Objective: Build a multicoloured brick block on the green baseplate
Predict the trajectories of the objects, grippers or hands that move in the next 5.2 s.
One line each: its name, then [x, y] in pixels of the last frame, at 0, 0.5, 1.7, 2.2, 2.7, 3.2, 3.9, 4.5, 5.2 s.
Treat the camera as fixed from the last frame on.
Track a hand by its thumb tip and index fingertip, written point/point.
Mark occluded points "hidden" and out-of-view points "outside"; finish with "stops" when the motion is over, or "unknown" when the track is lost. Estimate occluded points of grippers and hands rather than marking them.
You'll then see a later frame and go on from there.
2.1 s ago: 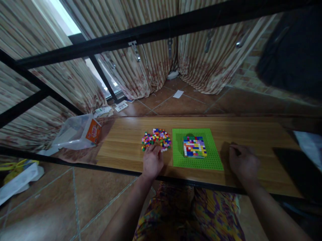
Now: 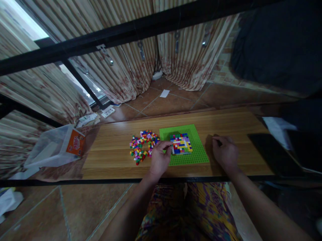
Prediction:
small blue brick: hidden hidden [158, 141] [158, 141] [158, 141] [160, 147] [158, 145] [145, 145] [145, 145]
left hand: [170, 147]/[174, 145] [170, 146]/[173, 145] [158, 151]/[162, 146] [158, 143]/[156, 140] [157, 146]/[157, 143] [158, 148]/[161, 148] [159, 147]/[160, 144] [149, 142]/[150, 145] [149, 143]/[150, 144]

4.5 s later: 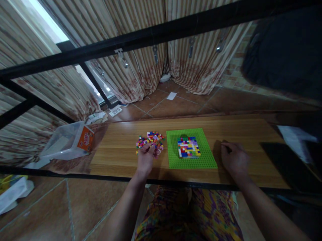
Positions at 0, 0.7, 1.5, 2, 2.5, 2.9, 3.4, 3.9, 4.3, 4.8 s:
left hand: [157, 143]/[157, 146] [156, 144]/[156, 145] [155, 145]/[155, 146] [154, 145]/[154, 145] [152, 148]/[155, 148] [154, 146]/[153, 145] [152, 147]/[154, 144] [155, 146]/[154, 145] [155, 146]/[154, 146] [151, 145]/[153, 143]

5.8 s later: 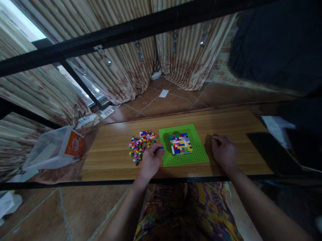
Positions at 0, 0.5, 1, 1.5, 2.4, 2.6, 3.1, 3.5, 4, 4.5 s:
small blue brick: [163, 149] [172, 150] [174, 151] [173, 149] hidden hidden [173, 151] stops
left hand: [162, 150]/[163, 148] [170, 151]/[174, 151] [173, 152]/[176, 149] [171, 151]/[174, 149] [176, 152]/[177, 155] [175, 153]/[177, 154] [162, 159]/[166, 154] [142, 167]/[145, 165] [141, 163]/[142, 157] [144, 158]/[144, 154]

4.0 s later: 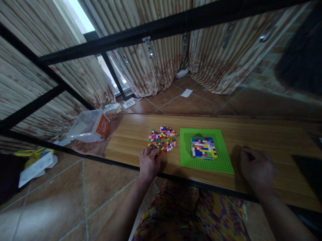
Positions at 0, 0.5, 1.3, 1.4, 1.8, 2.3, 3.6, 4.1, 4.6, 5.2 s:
left hand: [158, 156]/[159, 150] [161, 152]/[162, 148] [164, 136]/[164, 137] [166, 136]/[164, 138] [165, 135]/[164, 140] [164, 138]/[165, 140] [162, 139]/[163, 140] [166, 138]/[165, 138] [168, 137]/[164, 140] [164, 136]/[164, 136]

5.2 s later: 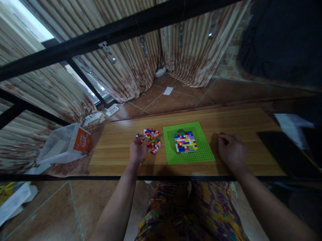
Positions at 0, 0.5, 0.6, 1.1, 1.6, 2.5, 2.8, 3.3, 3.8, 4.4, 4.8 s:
small white brick: [146, 139] [145, 138] [145, 138] [153, 140] [176, 151] [182, 149] hidden hidden hidden hidden hidden
left hand: [148, 140]/[149, 139] [147, 139]/[149, 138] [147, 138]/[149, 138] [156, 142]/[154, 138] [178, 152]/[178, 153] [183, 152]/[180, 151] [185, 151]/[181, 151] [187, 151]/[183, 153] [184, 150]/[184, 150] [150, 163]/[152, 162] [139, 158]/[140, 156]

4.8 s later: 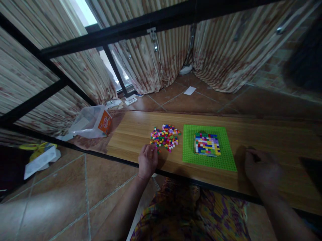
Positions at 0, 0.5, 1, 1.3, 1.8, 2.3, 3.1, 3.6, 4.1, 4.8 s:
small dark green brick: [157, 152] [157, 152] [160, 148] [158, 143] [159, 141] [161, 137] [164, 133] [192, 151] [193, 147] [193, 151]
left hand: [155, 149]/[157, 148] [155, 157]/[153, 148] [160, 150]/[161, 148] [160, 144]/[161, 143] [162, 141]/[161, 139] [161, 140]/[163, 138] [167, 137]/[166, 134] [194, 153]/[197, 154] [194, 150]/[197, 148] [200, 152]/[196, 143]

